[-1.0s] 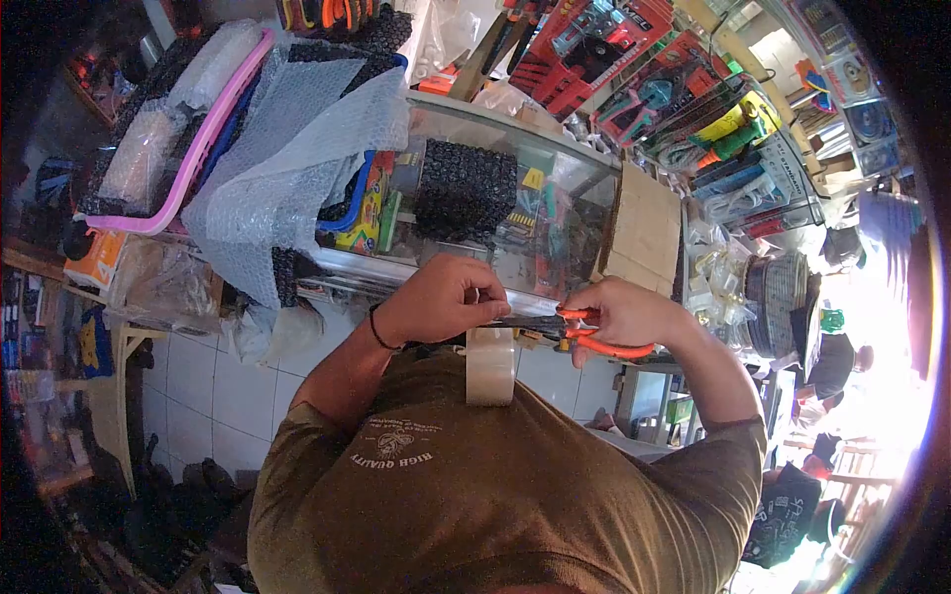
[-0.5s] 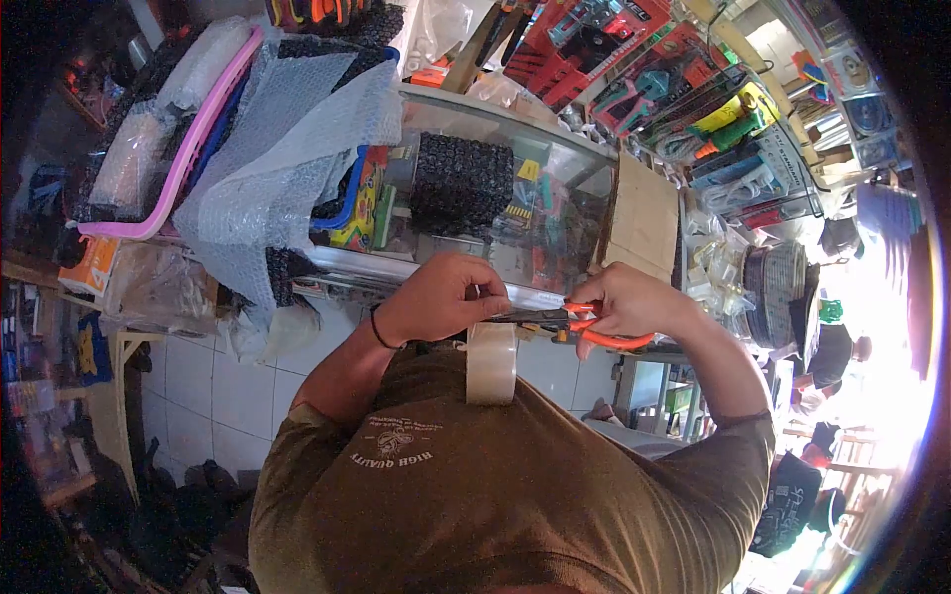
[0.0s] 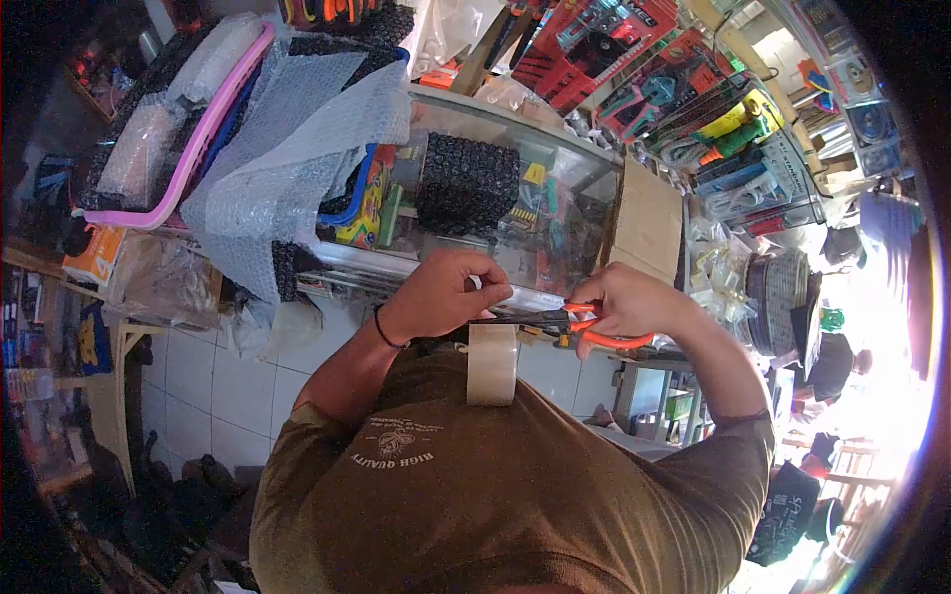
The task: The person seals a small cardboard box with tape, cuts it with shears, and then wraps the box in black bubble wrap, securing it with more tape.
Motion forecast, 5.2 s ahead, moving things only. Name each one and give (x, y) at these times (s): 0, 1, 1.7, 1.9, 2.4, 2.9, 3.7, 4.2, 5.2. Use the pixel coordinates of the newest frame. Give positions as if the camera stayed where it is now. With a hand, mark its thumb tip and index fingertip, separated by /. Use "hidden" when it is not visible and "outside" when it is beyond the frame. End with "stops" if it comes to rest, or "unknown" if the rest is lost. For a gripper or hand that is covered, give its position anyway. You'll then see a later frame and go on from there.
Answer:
orange-handled shears: (576, 322) (585, 271) (558, 260) stops
roll of clear packing tape: (490, 364) (483, 358) (473, 353) (483, 331) (564, 260) stops
cut piece of clear tape: (492, 301) (474, 288) (447, 284) (440, 272) (398, 297) (450, 293) (501, 255) (493, 265) (471, 193)
left hand: (506, 291)/(502, 295) (483, 332)/(493, 279) (462, 323)/(464, 273) (448, 293)/(451, 259) (397, 296)/(404, 282) (443, 295)/(444, 276) (428, 236)/(442, 218) (443, 220)/(449, 208) (452, 193)/(452, 175)
right hand: (582, 358)/(587, 326) (571, 301)/(583, 286) (486, 366)/(481, 353) (488, 369)/(490, 349) (550, 294)/(555, 276) (453, 296)/(460, 285) (495, 263)/(491, 267) (493, 267)/(486, 272) (474, 193)/(477, 193)

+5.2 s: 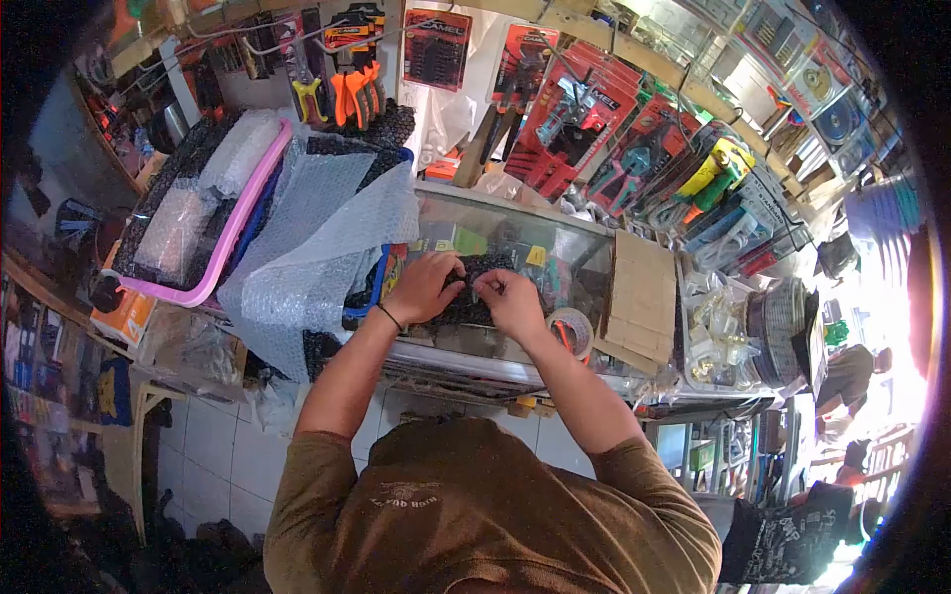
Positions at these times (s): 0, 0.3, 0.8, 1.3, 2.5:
right hand: (477, 285)/(481, 284) (478, 283)/(482, 279) (475, 288)/(482, 280) (476, 289)/(494, 272) (504, 285)/(511, 277)

